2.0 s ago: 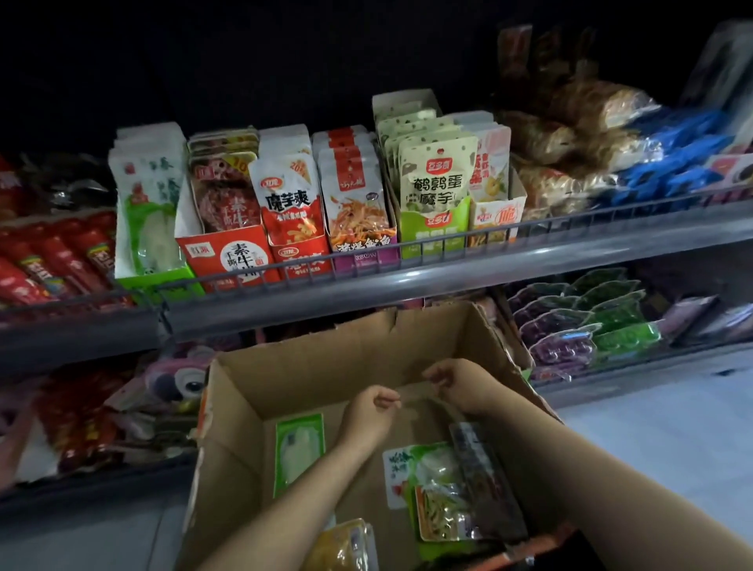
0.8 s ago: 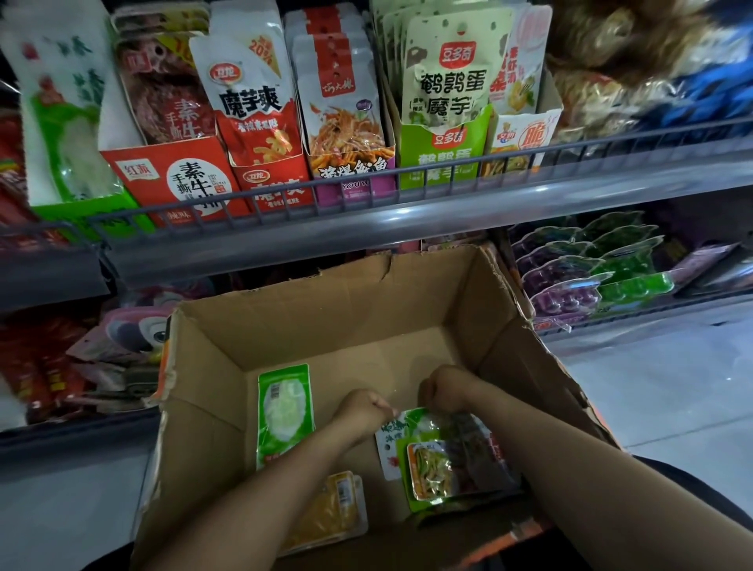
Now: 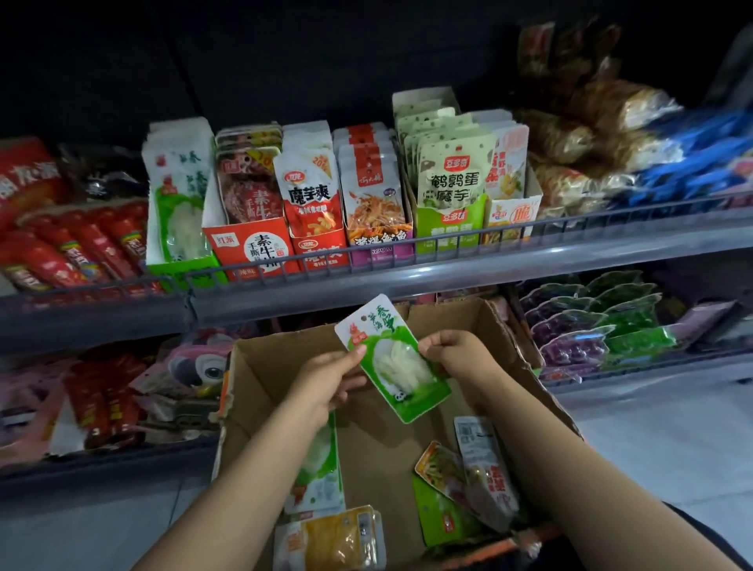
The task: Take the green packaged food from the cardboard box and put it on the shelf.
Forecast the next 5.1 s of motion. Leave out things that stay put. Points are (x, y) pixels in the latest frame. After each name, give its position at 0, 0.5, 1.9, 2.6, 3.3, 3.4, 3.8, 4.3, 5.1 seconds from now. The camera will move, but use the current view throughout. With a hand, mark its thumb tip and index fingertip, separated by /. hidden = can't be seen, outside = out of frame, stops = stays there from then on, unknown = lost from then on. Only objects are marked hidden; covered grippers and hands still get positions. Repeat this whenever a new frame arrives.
green and white bamboo shoot packet: (393, 359) (325, 313) (175, 193) (186, 214) stops
green and white bamboo shoot packet: (318, 461) (318, 461) (318, 461) (318, 461) (318, 461) (318, 461) (315, 456) (332, 448) (340, 393)
left hand: (365, 345)/(361, 355) (295, 296)/(294, 299) (137, 182)/(139, 186) (158, 214)/(144, 197) (297, 363)/(299, 357) (302, 383)/(300, 379) (309, 423)/(301, 426) (315, 420)/(314, 429) (301, 364)/(322, 392)
right hand: (422, 349)/(421, 353) (360, 305)/(358, 308) (186, 174)/(195, 174) (199, 194)/(206, 178) (321, 366)/(321, 358) (335, 387)/(336, 380) (346, 435)/(345, 433) (348, 432)/(350, 437) (367, 364)/(361, 376)

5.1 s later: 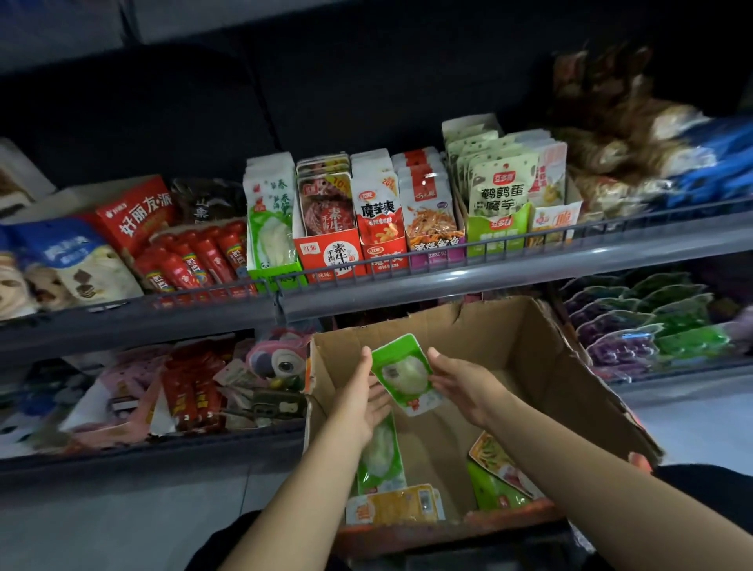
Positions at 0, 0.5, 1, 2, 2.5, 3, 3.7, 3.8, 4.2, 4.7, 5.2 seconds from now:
green and white bamboo shoot packet: (407, 374) (412, 375) (404, 357) (304, 234) (275, 196) (263, 216) (268, 231) stops
left hand: (372, 350)/(387, 378) (388, 385)/(386, 380) (381, 390)/(366, 354) (302, 278)/(299, 261) (281, 269)/(258, 256) (289, 285)/(266, 252) (289, 288)/(266, 253) (289, 288)/(267, 253) (290, 286)/(277, 257) (363, 328)/(371, 318) (374, 411)/(380, 421)
right hand: (427, 352)/(422, 362) (427, 365)/(428, 369) (419, 342)/(413, 340) (332, 220)/(330, 221) (289, 179)/(290, 177) (263, 193)/(278, 183) (275, 219)/(291, 208) (278, 222)/(297, 209) (292, 228)/(298, 207) (382, 322)/(380, 310) (400, 410)/(399, 412)

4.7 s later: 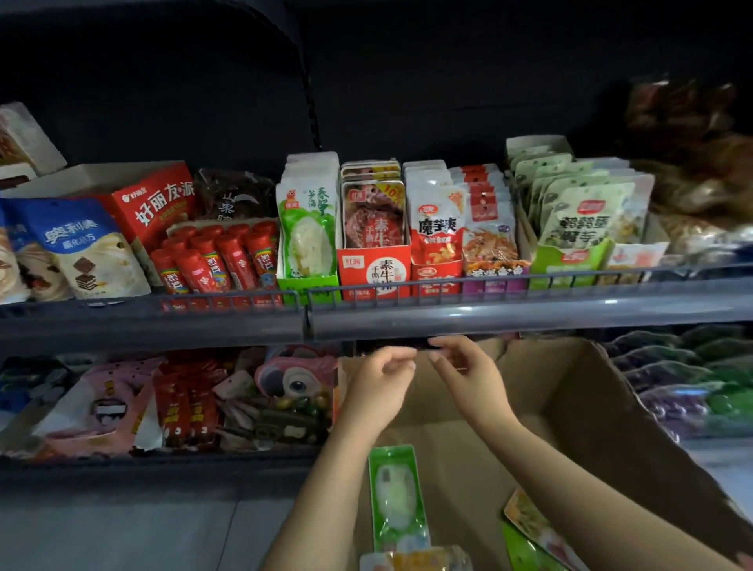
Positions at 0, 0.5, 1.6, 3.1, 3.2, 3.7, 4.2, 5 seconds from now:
green and white bamboo shoot packet: (398, 500) (394, 504) (413, 477) (466, 296) (452, 283) (401, 252) (339, 235) (292, 223)
left hand: (409, 361)/(418, 350) (397, 451)/(403, 462) (399, 417)/(407, 439) (443, 331)/(448, 328) (428, 317)/(434, 318) (380, 283)/(384, 286) (323, 265)/(315, 258) (327, 295)/(305, 254)
right hand: (430, 356)/(429, 343) (430, 454)/(425, 455) (441, 429)/(441, 452) (475, 299)/(475, 292) (460, 286)/(458, 282) (403, 239)/(405, 245) (340, 230)/(343, 230) (292, 216)/(305, 214)

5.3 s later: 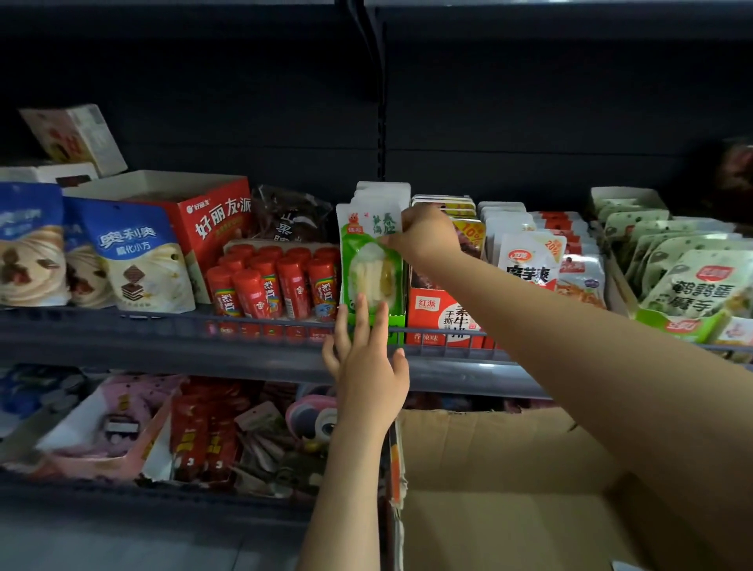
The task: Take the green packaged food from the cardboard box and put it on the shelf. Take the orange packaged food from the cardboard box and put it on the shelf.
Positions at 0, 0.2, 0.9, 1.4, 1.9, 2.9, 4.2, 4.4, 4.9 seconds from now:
orange and white snack packet: outside outside outside outside outside (593, 472) outside outside outside
left hand: (397, 342)/(379, 291) (397, 343)/(382, 295) (474, 390)/(477, 353) (565, 534)/(562, 520) outside (550, 437)/(551, 434) (746, 283)/(734, 288) outside outside
right hand: (379, 237)/(390, 235) (383, 252)/(402, 247) (489, 346)/(489, 322) (608, 546)/(590, 518) outside (636, 484)/(630, 483) outside outside outside

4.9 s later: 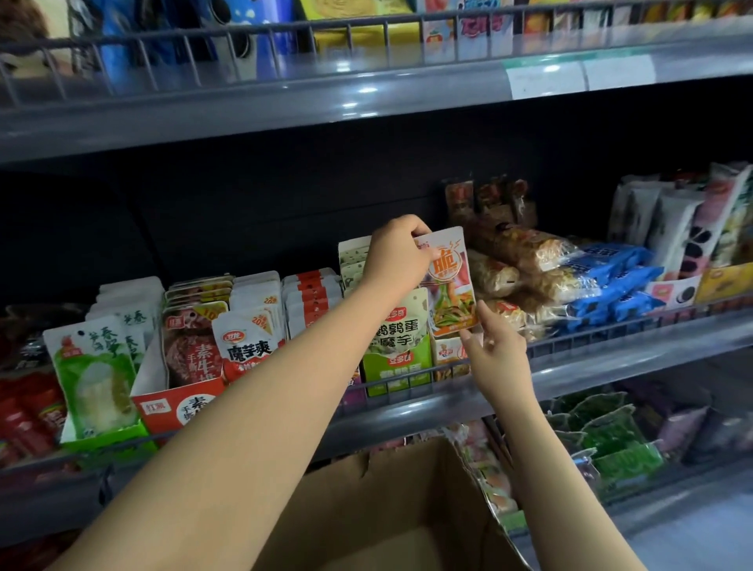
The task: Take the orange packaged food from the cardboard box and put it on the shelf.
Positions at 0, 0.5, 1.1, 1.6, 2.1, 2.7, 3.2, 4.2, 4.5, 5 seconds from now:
orange and white snack packet: (446, 281) (448, 314) (444, 308) stops
white and pink vegetable snack packet: outside outside outside outside outside outside outside (343, 553) (314, 481) (416, 377)
left hand: (436, 245)/(432, 239) (445, 276)/(430, 272) (425, 294)/(426, 276) (386, 474)/(390, 463) outside outside outside (322, 548)/(328, 547) (299, 464)/(270, 423) (401, 349)/(396, 297)
right hand: (460, 330)/(473, 299) (455, 346)/(468, 311) (436, 359)/(437, 328) (411, 495)/(399, 469) outside outside outside (354, 522)/(353, 528) (378, 500)/(365, 464) (432, 414)/(448, 373)

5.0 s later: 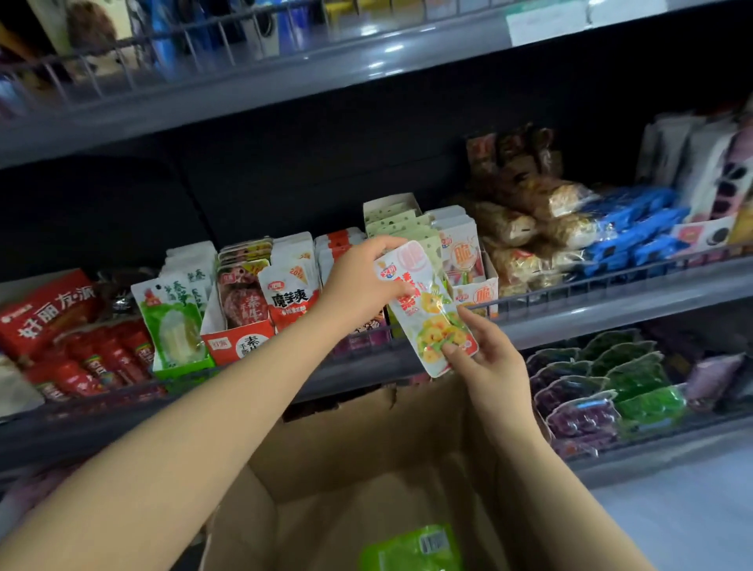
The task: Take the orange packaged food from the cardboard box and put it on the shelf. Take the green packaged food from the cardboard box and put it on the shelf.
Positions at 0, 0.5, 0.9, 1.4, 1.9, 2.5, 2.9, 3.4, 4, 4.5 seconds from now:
white and pink vegetable snack packet: (426, 308) (467, 234) (466, 228) (466, 247) (465, 257) stops
bright green snack pouch: (409, 553) (409, 553) (409, 553) (409, 553) (409, 553) (409, 553) (409, 553) outside outside (399, 485)
left hand: (416, 288)/(411, 244) (458, 207)/(461, 177) (456, 193)/(461, 177) (460, 211)/(465, 217) (460, 199)/(466, 199) (391, 366)/(403, 358) (382, 500)/(390, 491) (381, 544)/(377, 550) (390, 530)/(386, 535) (364, 473)/(360, 484)
right hand: (444, 343)/(457, 308) (462, 301)/(488, 257) (461, 297)/(493, 252) (459, 306)/(490, 258) (460, 308)/(488, 263) (417, 407)/(415, 384) (418, 506)/(416, 480) (431, 544)/(442, 525) (420, 517)/(418, 522) (393, 468)/(388, 474)

